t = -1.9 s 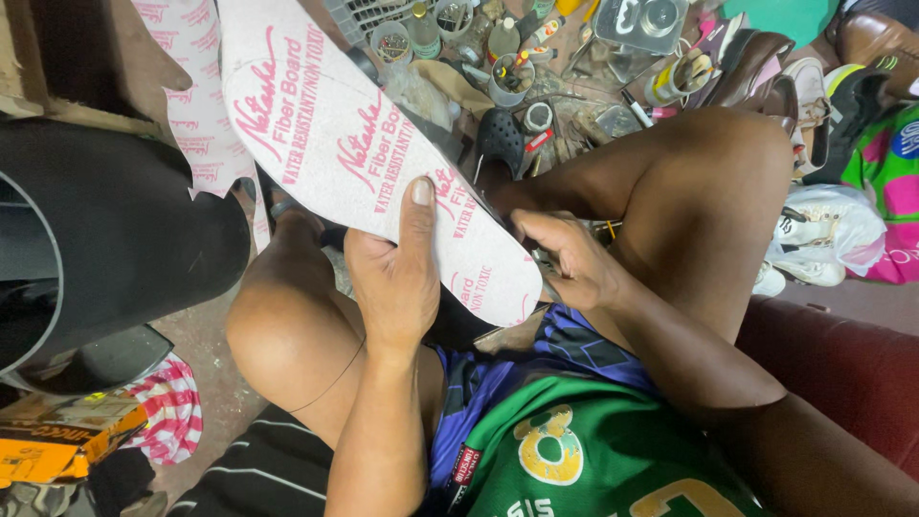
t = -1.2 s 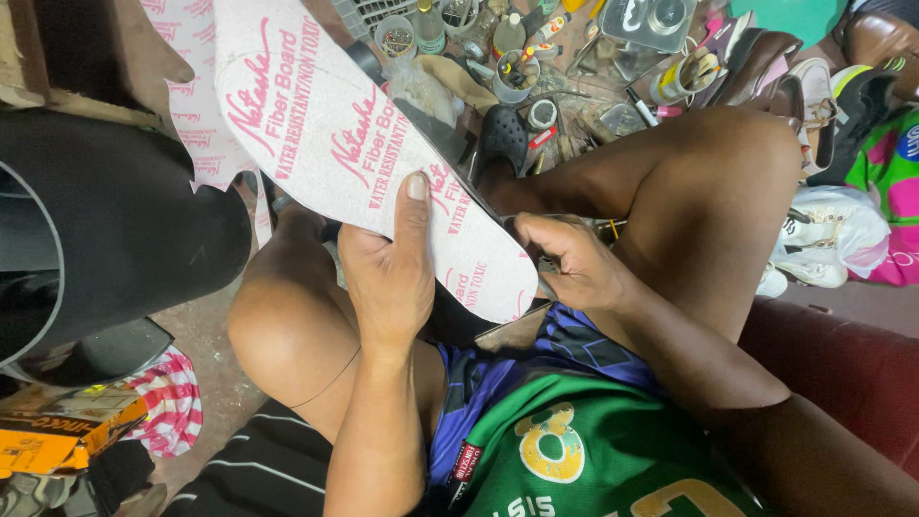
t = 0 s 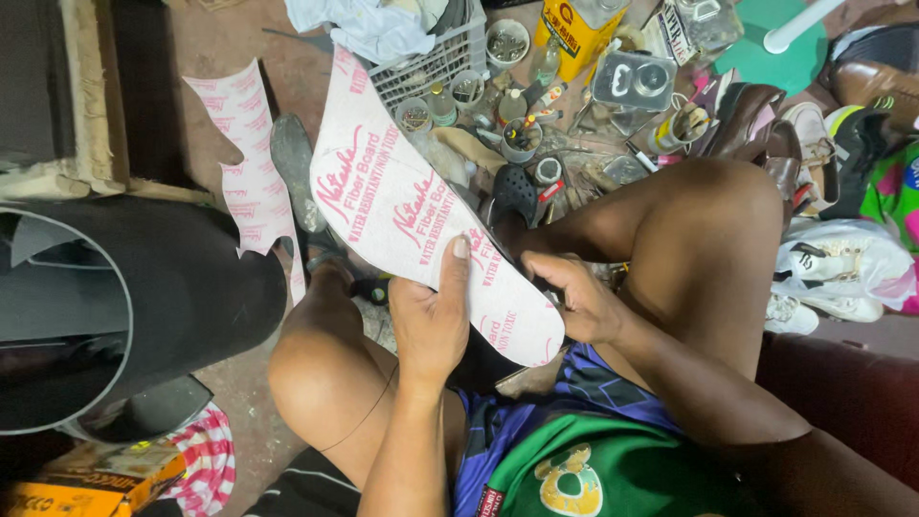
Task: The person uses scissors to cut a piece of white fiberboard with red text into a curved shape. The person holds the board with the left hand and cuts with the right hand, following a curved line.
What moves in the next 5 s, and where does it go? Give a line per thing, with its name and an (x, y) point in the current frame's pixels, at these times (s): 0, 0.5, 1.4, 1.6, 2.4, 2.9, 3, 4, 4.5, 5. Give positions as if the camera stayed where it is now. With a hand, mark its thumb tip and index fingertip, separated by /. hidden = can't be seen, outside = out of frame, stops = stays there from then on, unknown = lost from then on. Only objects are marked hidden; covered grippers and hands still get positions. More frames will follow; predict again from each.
white fiberboard insole with red text: (421, 223) (421, 211) (429, 211) (433, 217) (432, 214) (440, 218) (435, 227) (436, 224) (442, 225) (449, 229)
left hand: (461, 244)/(469, 245) (461, 244)/(469, 243) (471, 245)/(475, 242) (472, 246)/(479, 245) (470, 244)/(477, 240) (459, 249)/(459, 234) (431, 236)/(436, 219) (440, 236)/(442, 222) (443, 237)/(449, 230) (452, 238)/(454, 236)

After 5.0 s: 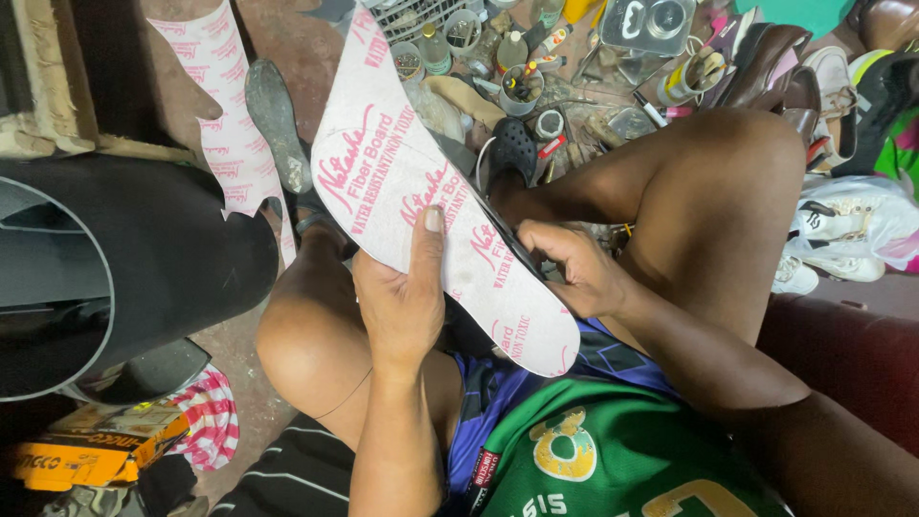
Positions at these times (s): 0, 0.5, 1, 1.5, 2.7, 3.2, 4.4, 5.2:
left hand: (433, 215)/(436, 212) (428, 215)/(434, 209) (441, 219)/(447, 217) (435, 214)/(441, 213) (446, 223)/(451, 219) (453, 229)/(457, 227) (451, 226)/(456, 227) (457, 232)/(462, 232)

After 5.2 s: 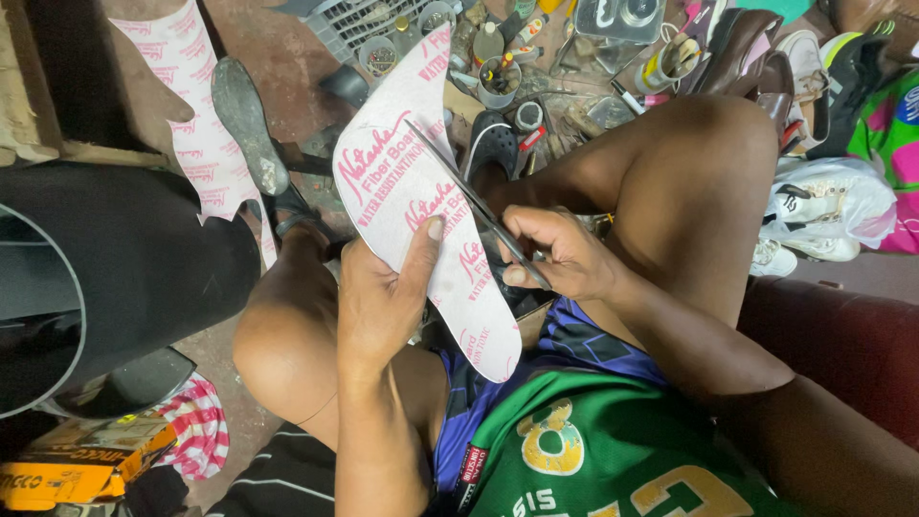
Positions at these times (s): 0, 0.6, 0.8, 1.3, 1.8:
white fiberboard insole with red text: (422, 207) (427, 209) (429, 211) (429, 214) (431, 234)
left hand: (437, 223)/(442, 224) (441, 228)/(444, 231) (444, 230)/(447, 232) (446, 232)/(451, 234) (408, 209)/(411, 201)

